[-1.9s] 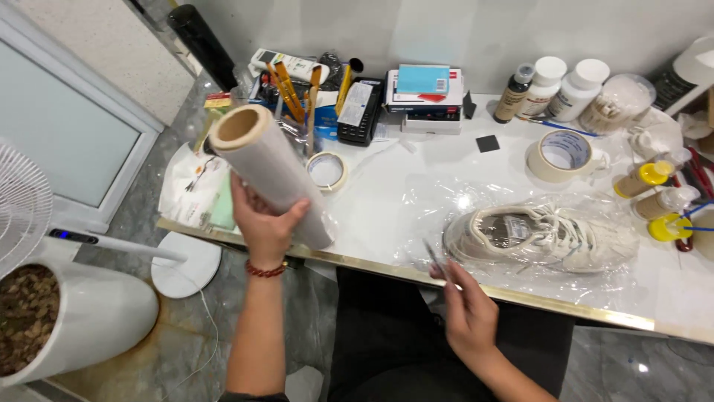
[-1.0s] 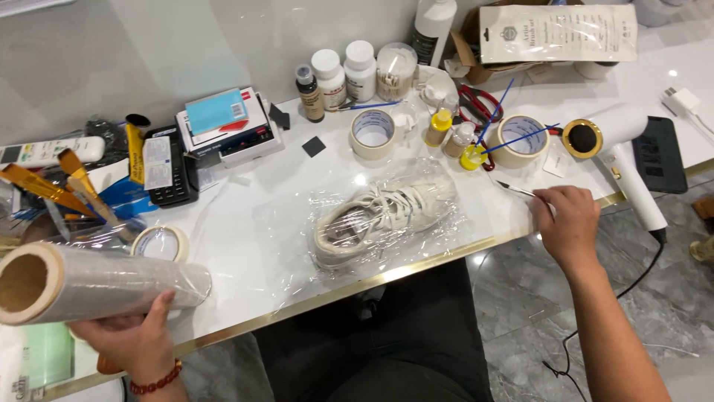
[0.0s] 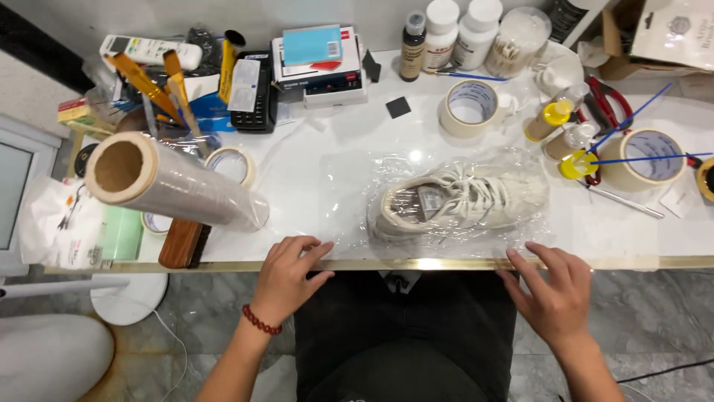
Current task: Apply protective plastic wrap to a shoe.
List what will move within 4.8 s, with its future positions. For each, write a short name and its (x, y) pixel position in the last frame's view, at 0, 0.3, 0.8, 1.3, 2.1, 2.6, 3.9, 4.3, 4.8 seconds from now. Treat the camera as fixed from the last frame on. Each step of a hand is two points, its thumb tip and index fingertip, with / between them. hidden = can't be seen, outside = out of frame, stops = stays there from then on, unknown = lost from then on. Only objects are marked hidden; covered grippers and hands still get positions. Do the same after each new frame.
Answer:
clear plastic wrap sheet: (444, 205) (444, 205) (446, 205) (445, 207) (453, 207) (452, 210) (464, 205) stops
left hand: (327, 273)/(328, 242) (322, 261)/(324, 246) (339, 241)/(336, 236) (331, 238)/(326, 224) (365, 202)/(354, 186) (358, 221)/(358, 194) (385, 190)/(373, 159) (354, 229)/(349, 176) (409, 252)/(399, 185)
right hand: (507, 275)/(510, 253) (527, 259)/(519, 248) (521, 239)/(518, 228) (402, 232)/(389, 205) (400, 235)/(388, 206) (375, 229)/(390, 223) (384, 223)/(391, 225) (381, 221)/(390, 194) (378, 226)/(392, 178)

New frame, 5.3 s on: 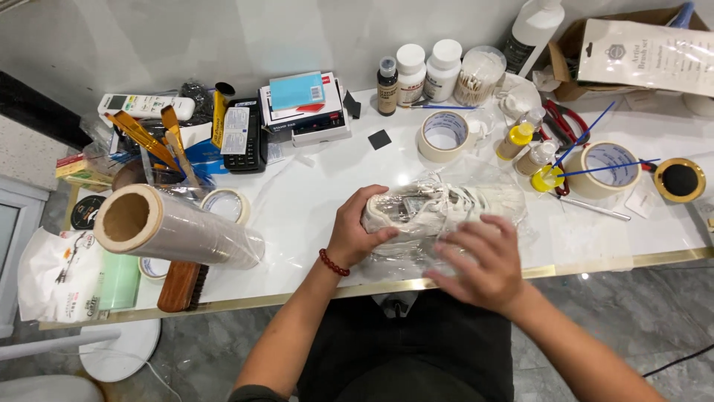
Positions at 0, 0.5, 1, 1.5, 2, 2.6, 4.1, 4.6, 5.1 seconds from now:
white sneaker: (444, 211) (445, 211) (448, 205) (443, 203) (445, 200) (441, 199) (448, 210) (450, 214) (459, 212)
clear plastic wrap sheet: (444, 217) (445, 214) (448, 208) (443, 205) (445, 203) (441, 202) (448, 211) (450, 215) (459, 213)
left hand: (401, 235)/(386, 190) (392, 222)/(382, 180) (411, 263)/(382, 193) (403, 230)/(379, 192) (412, 227)/(398, 189) (431, 228)/(431, 213) (431, 243)/(427, 241) (410, 256)/(417, 247) (442, 245)/(450, 220)
right hand: (426, 270)/(437, 239) (425, 241)/(433, 242) (419, 237)/(428, 230) (421, 228)/(413, 179) (471, 216)/(472, 209) (462, 215)/(461, 208) (452, 241)/(449, 236) (449, 247)/(447, 237) (488, 263)/(505, 243)

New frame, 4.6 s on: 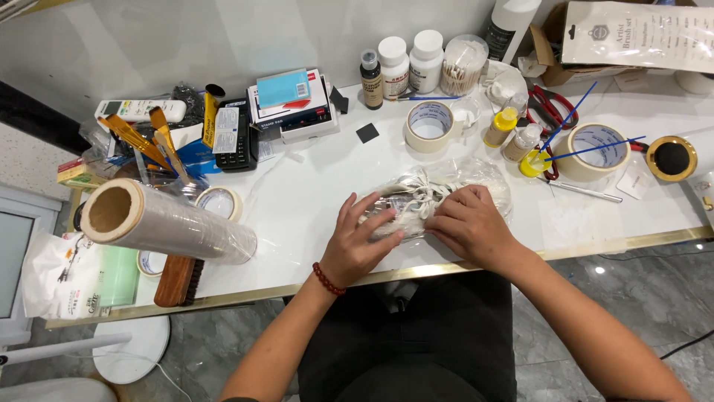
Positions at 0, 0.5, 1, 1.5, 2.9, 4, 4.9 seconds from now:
white sneaker: (433, 201) (440, 198) (446, 185) (435, 203) (385, 262) stops
clear plastic wrap sheet: (433, 202) (440, 199) (446, 186) (435, 203) (385, 262) stops
left hand: (396, 245)/(401, 235) (426, 232)/(430, 206) (422, 213)/(421, 189) (426, 231)/(435, 203) (365, 272)/(373, 256) (399, 275)/(383, 242) (397, 273)/(386, 263)
right hand: (433, 234)/(429, 224) (469, 247)/(483, 226) (485, 199)/(488, 190) (480, 199)/(486, 171) (468, 261)/(445, 249) (416, 280)/(434, 232) (410, 280)/(416, 259)

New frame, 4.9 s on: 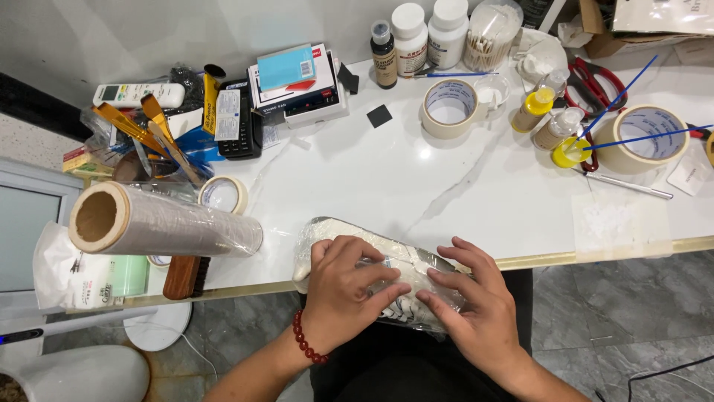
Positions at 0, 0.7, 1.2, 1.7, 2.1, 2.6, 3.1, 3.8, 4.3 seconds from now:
roll of plastic wrap: (167, 223) (167, 223) (167, 223) (167, 223) (167, 223) (167, 223) (167, 223) (167, 223) (157, 235)
white sneaker: (390, 275) (383, 270) (381, 274) (379, 280) (386, 282) (377, 262) (407, 270) (549, 250) (545, 242)
clear plastic wrap sheet: (390, 275) (383, 270) (381, 274) (379, 280) (386, 282) (377, 262) (407, 270) (549, 250) (545, 242)
left hand: (407, 292)/(395, 279) (406, 288)/(406, 267) (413, 308)/(407, 278) (369, 298)/(356, 256) (353, 296)/(337, 246) (312, 236)/(317, 209) (317, 241)/(327, 203) (450, 240)/(440, 189) (192, 265)/(110, 252)
right hand: (422, 298)/(429, 274) (426, 291)/(432, 271) (421, 305)/(426, 276) (427, 299)/(427, 275) (411, 336)/(414, 283) (364, 319)/(361, 244) (366, 262)/(350, 190) (502, 217)/(533, 152) (378, 278)/(373, 287)

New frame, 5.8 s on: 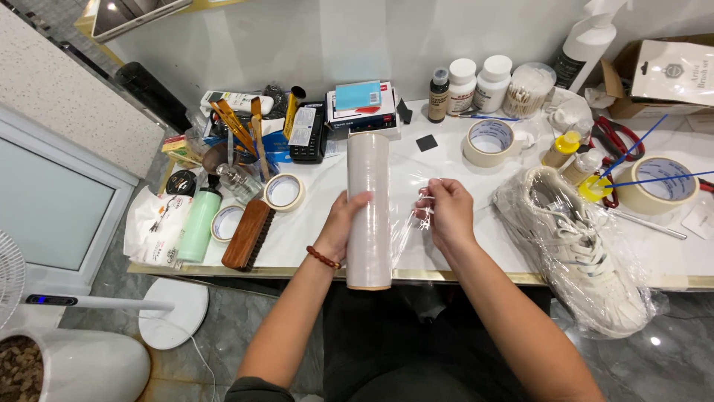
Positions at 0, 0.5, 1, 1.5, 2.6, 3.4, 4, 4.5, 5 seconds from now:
roll of plastic wrap: (369, 211) (338, 230) (288, 242) (295, 223) (292, 225) (291, 223) (289, 222) stops
white sneaker: (577, 248) (577, 248) (577, 248) (577, 248) (577, 248) (443, 187) (415, 206) (391, 215) (388, 212)
clear plastic wrap sheet: (577, 248) (577, 248) (577, 248) (577, 248) (577, 248) (443, 187) (415, 206) (391, 215) (388, 212)
left hand: (370, 197)/(366, 191) (295, 222)/(357, 196) (246, 249)/(313, 206) (281, 208)/(312, 214) (290, 217)/(297, 203) (289, 214)/(297, 200) stops
right hand: (433, 180)/(430, 183) (435, 124)/(436, 130) (378, 6)/(392, 47) (478, 151)/(479, 154) (499, 210)/(538, 151) (455, 158)/(468, 134) (373, 191)/(361, 173) (360, 198)/(348, 204) (359, 194)/(349, 184)

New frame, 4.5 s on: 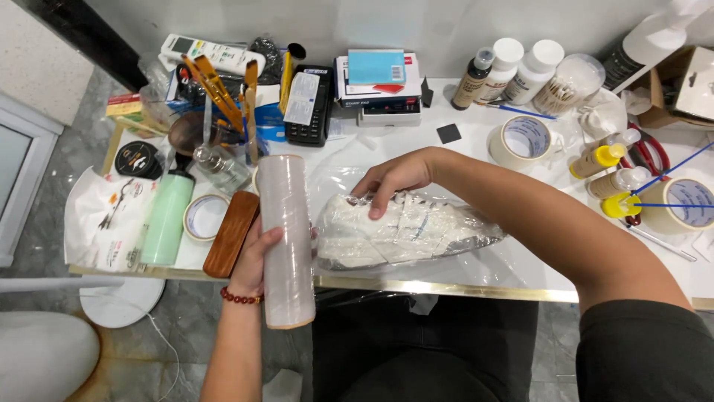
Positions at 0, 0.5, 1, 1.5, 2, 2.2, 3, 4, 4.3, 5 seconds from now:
roll of plastic wrap: (286, 241) (287, 244) (284, 243) (268, 235) (294, 227) (304, 228) (370, 208) (505, 205) (515, 206) (533, 218)
white sneaker: (404, 229) (406, 230) (395, 226) (403, 227) (401, 234) (401, 234) (425, 232) (406, 236) (404, 235) (418, 235)
left hand: (281, 230)/(293, 206) (281, 234)/(296, 212) (272, 230)/(297, 217) (234, 219)/(276, 205) (266, 213)/(280, 192) (261, 209)/(268, 197) (329, 235)/(333, 210) (340, 246)/(335, 211) (337, 244)/(333, 212) (333, 241)/(332, 209)
right hand: (376, 216)/(353, 213) (379, 217)/(358, 191) (460, 252)/(452, 219) (469, 255)/(463, 224) (369, 249)/(378, 214) (294, 253)/(318, 209) (358, 225)/(377, 173) (478, 247)/(525, 145) (485, 247)/(562, 148) (510, 257)/(575, 162)

